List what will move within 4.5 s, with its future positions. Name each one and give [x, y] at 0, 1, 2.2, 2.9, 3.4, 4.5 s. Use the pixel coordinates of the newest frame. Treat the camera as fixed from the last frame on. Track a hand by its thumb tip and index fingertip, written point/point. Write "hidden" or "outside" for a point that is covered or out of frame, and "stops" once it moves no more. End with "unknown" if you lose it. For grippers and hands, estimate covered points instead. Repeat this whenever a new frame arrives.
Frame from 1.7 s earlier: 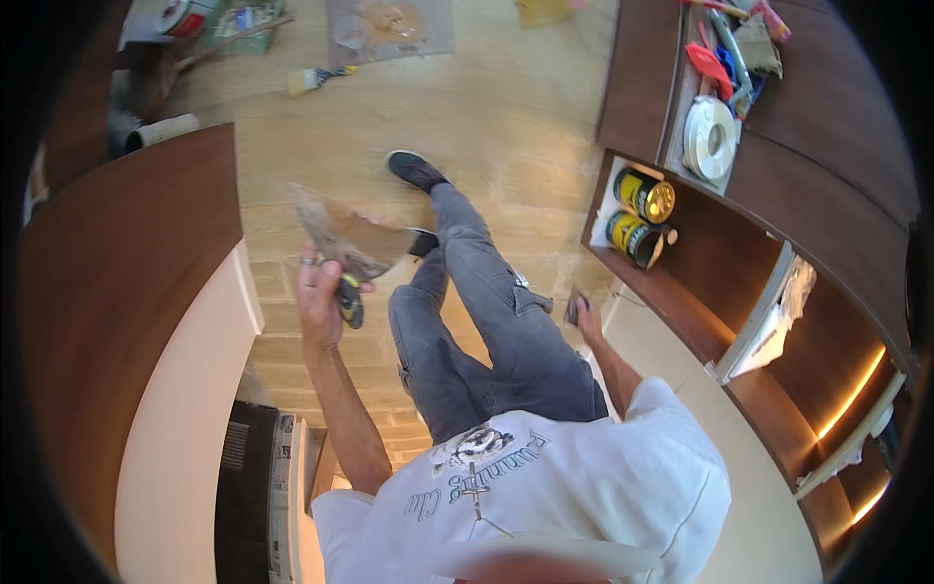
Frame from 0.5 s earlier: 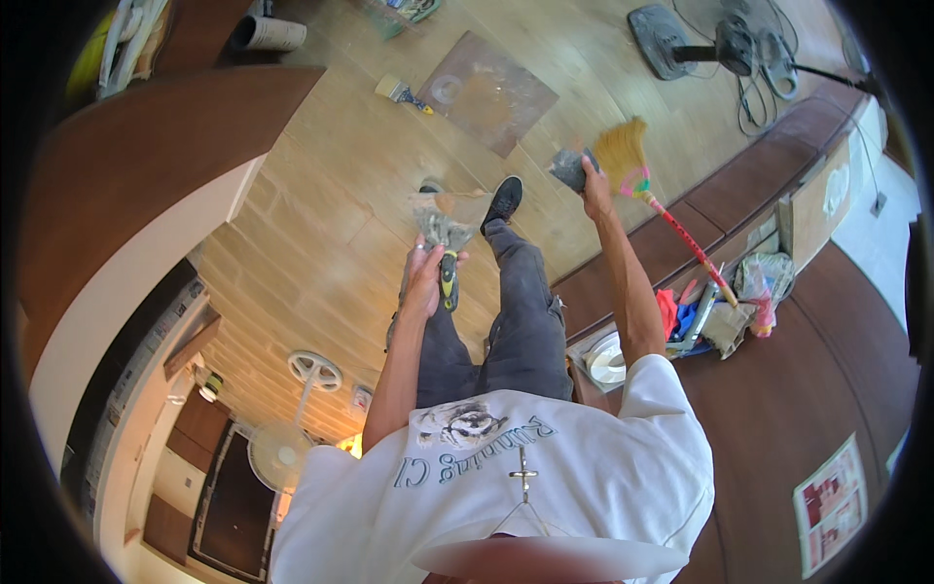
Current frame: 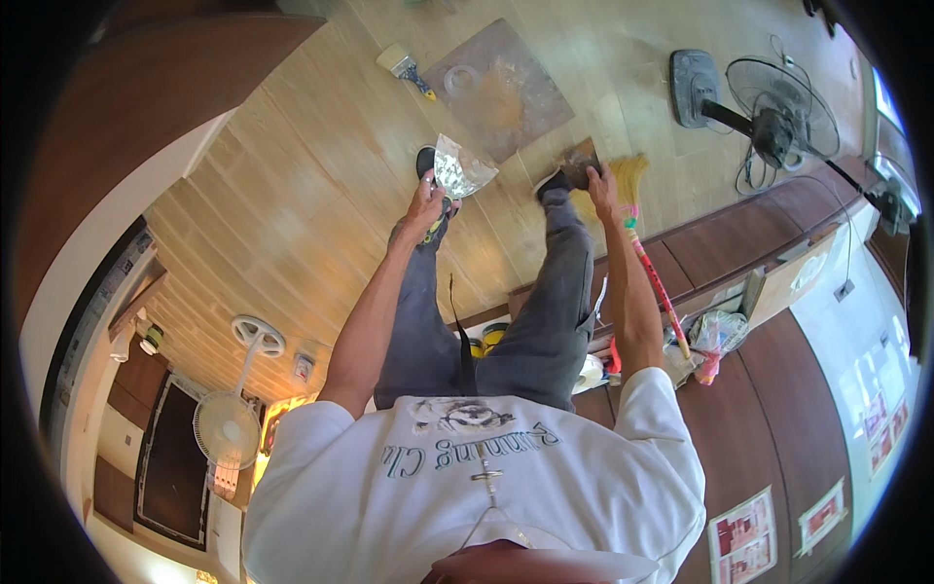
wide putty knife with black and yellow handle: [455, 182] [505, 164] [507, 162] [544, 88] [546, 78] [546, 78]
small flat metal scraper: [581, 164] [541, 91] [616, 76] [629, 63] hidden hidden
square mixing board with putty: [498, 92] [488, 97] [561, 68] [601, 60] stops
clear plastic cup: [461, 83] [461, 83] [540, 41] [558, 31] [571, 24] [571, 24]
straw broom with red handle: [641, 251] [641, 251] [641, 251] [641, 251] [616, 264] [515, 323]
left hand: [444, 189]/[441, 172] [495, 179]/[493, 167] [496, 174]/[492, 166] [533, 95]/[525, 86] [522, 89]/[514, 74] [502, 137]/[488, 124]
right hand: [586, 168]/[588, 164] [528, 66]/[529, 62] [608, 45]/[610, 44] [637, 54]/[638, 46] [631, 229]/[638, 219] [500, 371]/[499, 369]

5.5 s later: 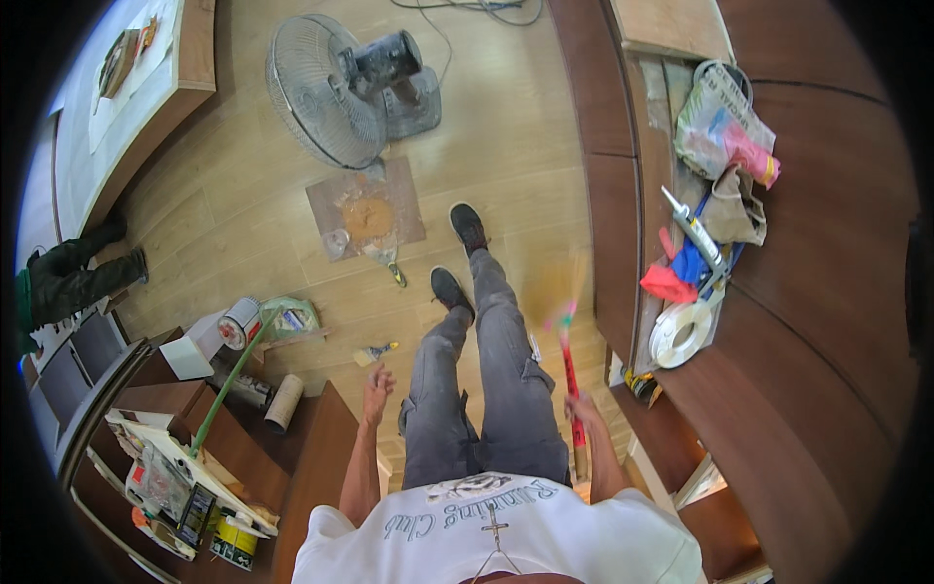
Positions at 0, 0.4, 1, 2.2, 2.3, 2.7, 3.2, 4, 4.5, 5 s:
straw broom with red handle: [568, 350] [564, 265] [577, 327] [497, 246] [506, 217] [523, 278] [502, 314] [506, 286] [504, 242] [394, 402]
left hand: [383, 373]/[382, 363] [379, 371]/[377, 362] [383, 337]/[380, 328] [352, 376]/[351, 365] [348, 377]/[348, 366] [382, 392]/[381, 381] [465, 429]/[460, 421] [532, 415]/[530, 407] [510, 423]/[506, 412] [400, 431]/[395, 423]
right hand: [563, 395]/[562, 392] [549, 266]/[546, 278] [567, 362]/[569, 350] [488, 275]/[489, 278] [495, 253]/[498, 246] [535, 335]/[544, 306] [539, 344]/[526, 324] [545, 292]/[541, 285] [556, 258]/[549, 247] [443, 383]/[447, 379]

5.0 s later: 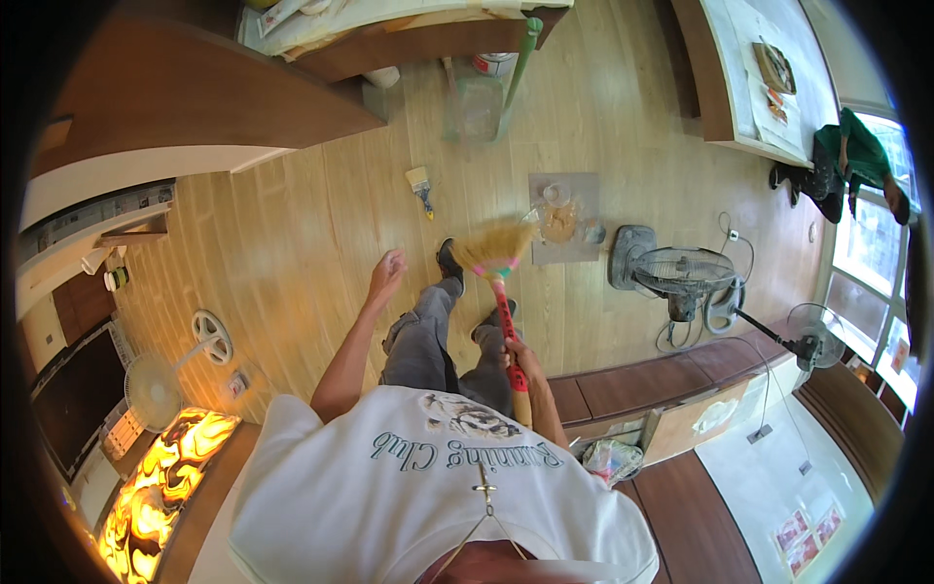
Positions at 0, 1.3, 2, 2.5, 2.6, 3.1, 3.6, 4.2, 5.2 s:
straw broom with red handle: [502, 302] [568, 188] [586, 188] [580, 187] [573, 189] [441, 101] [505, 159] [499, 182] [478, 209]
green long-handled dustpan: [479, 109] hidden [534, 107] [521, 105] [526, 110] [519, 105] stops
left hand: [404, 262]/[404, 251] [561, 57]/[547, 49] [628, 35]/[612, 23] [631, 44]/[611, 26] [626, 53]/[604, 30] [487, 167]/[468, 149] [455, 277]/[436, 261] [404, 365]/[393, 353] [432, 261]/[430, 258]
right hand: [508, 339]/[507, 340] [572, 227]/[567, 219] [589, 222]/[587, 215] [593, 223]/[589, 212] [587, 219]/[584, 206] [461, 127]/[461, 111] [542, 206]/[537, 181] [496, 207]/[498, 207] [489, 280]/[497, 258]

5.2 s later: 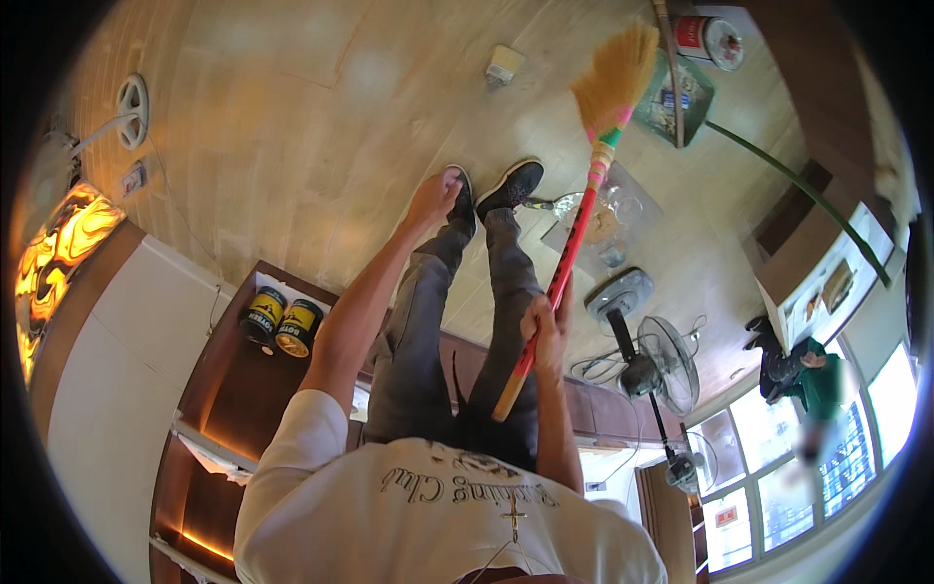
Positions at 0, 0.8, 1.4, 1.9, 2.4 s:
straw broom with red handle: [590, 197] [552, 182] [645, 169] [567, 173] [643, 30]
paintbrush with blue and yellow handle: [501, 70] [454, 100] [383, 185] [395, 242] [415, 244]
left hand: [457, 185]/[454, 176] [452, 130]/[445, 131] [390, 207]/[394, 216] [409, 263]/[402, 262] [403, 300]/[400, 293]
right hand: [543, 298]/[564, 269] [542, 295]/[549, 263] [607, 271]/[623, 246] [608, 266]/[611, 232] [736, 28]/[708, 26]

